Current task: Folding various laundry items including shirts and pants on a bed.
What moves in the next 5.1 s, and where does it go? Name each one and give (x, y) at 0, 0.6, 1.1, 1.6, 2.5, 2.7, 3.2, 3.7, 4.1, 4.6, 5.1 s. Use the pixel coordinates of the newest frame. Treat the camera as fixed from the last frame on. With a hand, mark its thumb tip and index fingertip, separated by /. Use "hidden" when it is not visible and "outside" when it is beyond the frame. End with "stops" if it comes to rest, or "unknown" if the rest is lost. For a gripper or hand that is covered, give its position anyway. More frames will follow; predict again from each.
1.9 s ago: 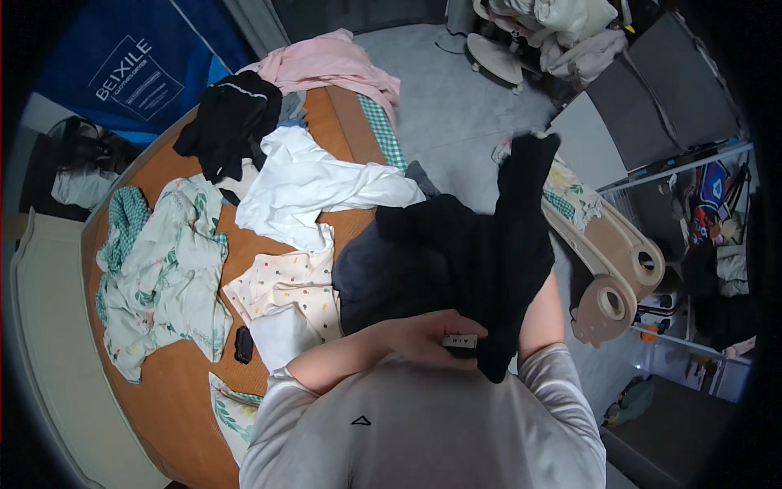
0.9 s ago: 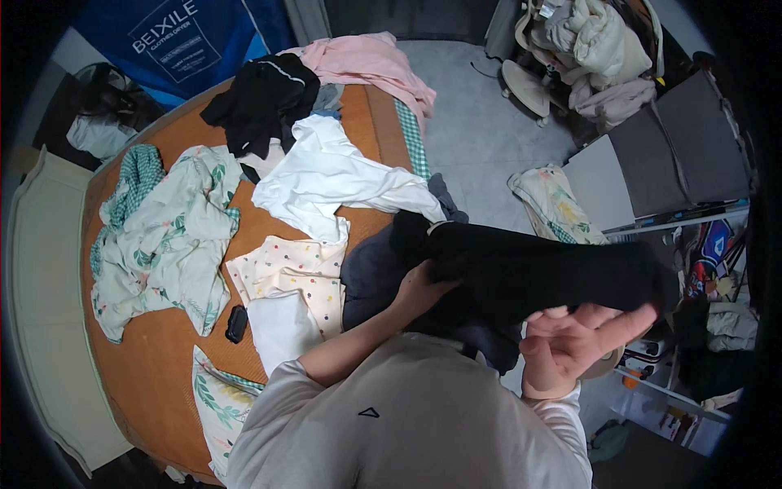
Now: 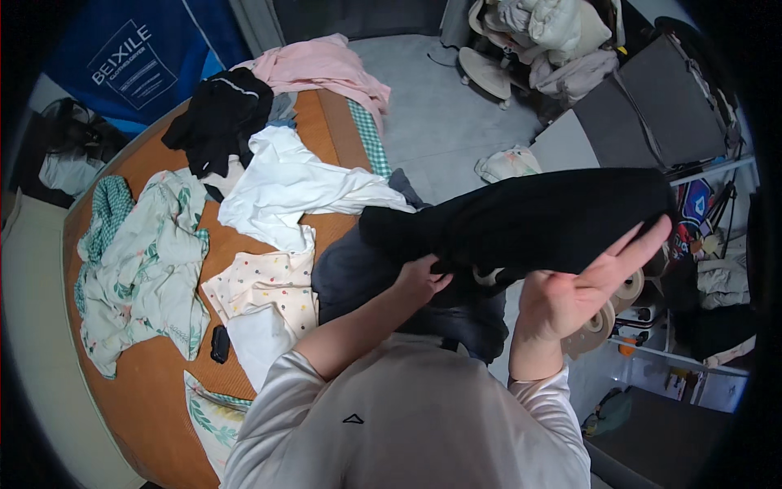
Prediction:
black T-shirt with beige print: (513, 230) (398, 230) (399, 227) (426, 251) (391, 247) (410, 262) (437, 266) (431, 255) (412, 247) (408, 204) (460, 193)
left hand: (434, 256)/(439, 254) (361, 197)/(389, 193) (314, 212)/(340, 193) (455, 362)/(478, 296) (334, 247)/(346, 220) (331, 270)/(349, 220) (469, 389)/(485, 323) (482, 396)/(494, 334) (399, 268)/(388, 225) (215, 215)/(242, 177) (437, 192)/(427, 153)
right hand: (568, 273)/(662, 220) (451, 250)/(457, 202) (483, 221)/(479, 195) (417, 251)/(408, 228) (450, 277)/(443, 259) (526, 307)/(517, 290) (432, 263)/(415, 251) (442, 253)/(426, 242) (462, 241)/(446, 229) (592, 184)/(604, 178) (521, 193)/(520, 172)

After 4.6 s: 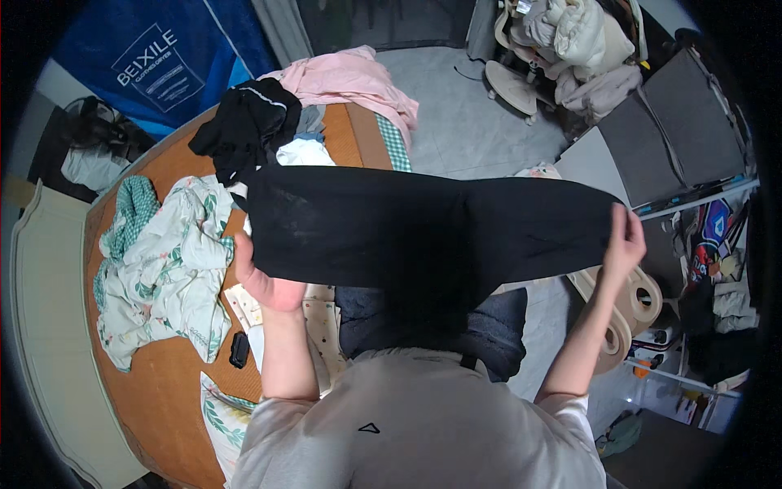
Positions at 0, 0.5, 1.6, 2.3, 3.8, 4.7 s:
black T-shirt with beige print: (430, 232) (480, 223) (542, 227) (493, 174) (393, 259) (379, 249)
left hand: (241, 235)/(268, 200) (458, 219)/(449, 179) (357, 306)/(399, 274) (368, 98)/(363, 80) (281, 266)/(271, 266) (239, 262)/(246, 250)
right hand: (610, 208)/(622, 202) (539, 227)/(539, 206) (685, 155)/(677, 150) (628, 152)/(628, 138) (517, 293)/(507, 303) (465, 315)/(469, 307)

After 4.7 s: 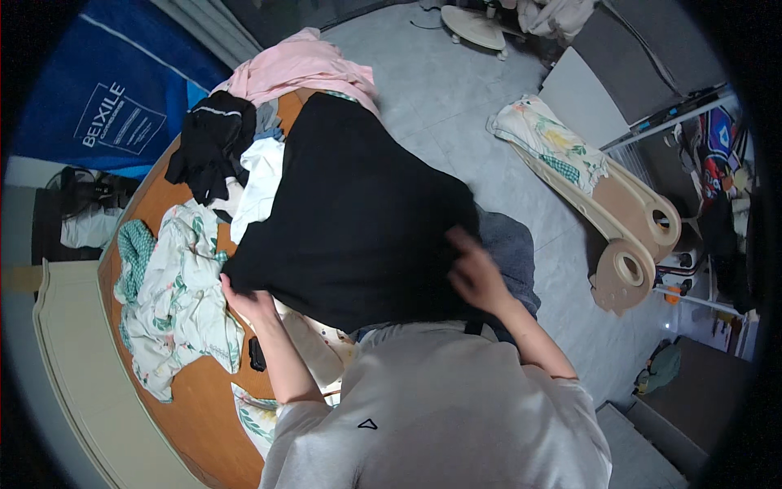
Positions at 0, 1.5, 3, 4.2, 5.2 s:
black T-shirt with beige print: (354, 226) (388, 257) (357, 215) (286, 328) (312, 321)
left hand: (228, 273)/(233, 260) (237, 268)/(254, 273) (310, 269)/(320, 270) (282, 405)/(261, 379) (249, 224)/(230, 231)
right hand: (462, 276)/(464, 266) (538, 232)/(513, 236) (343, 279)/(345, 238) (332, 402)/(326, 392) (484, 253)/(475, 254)

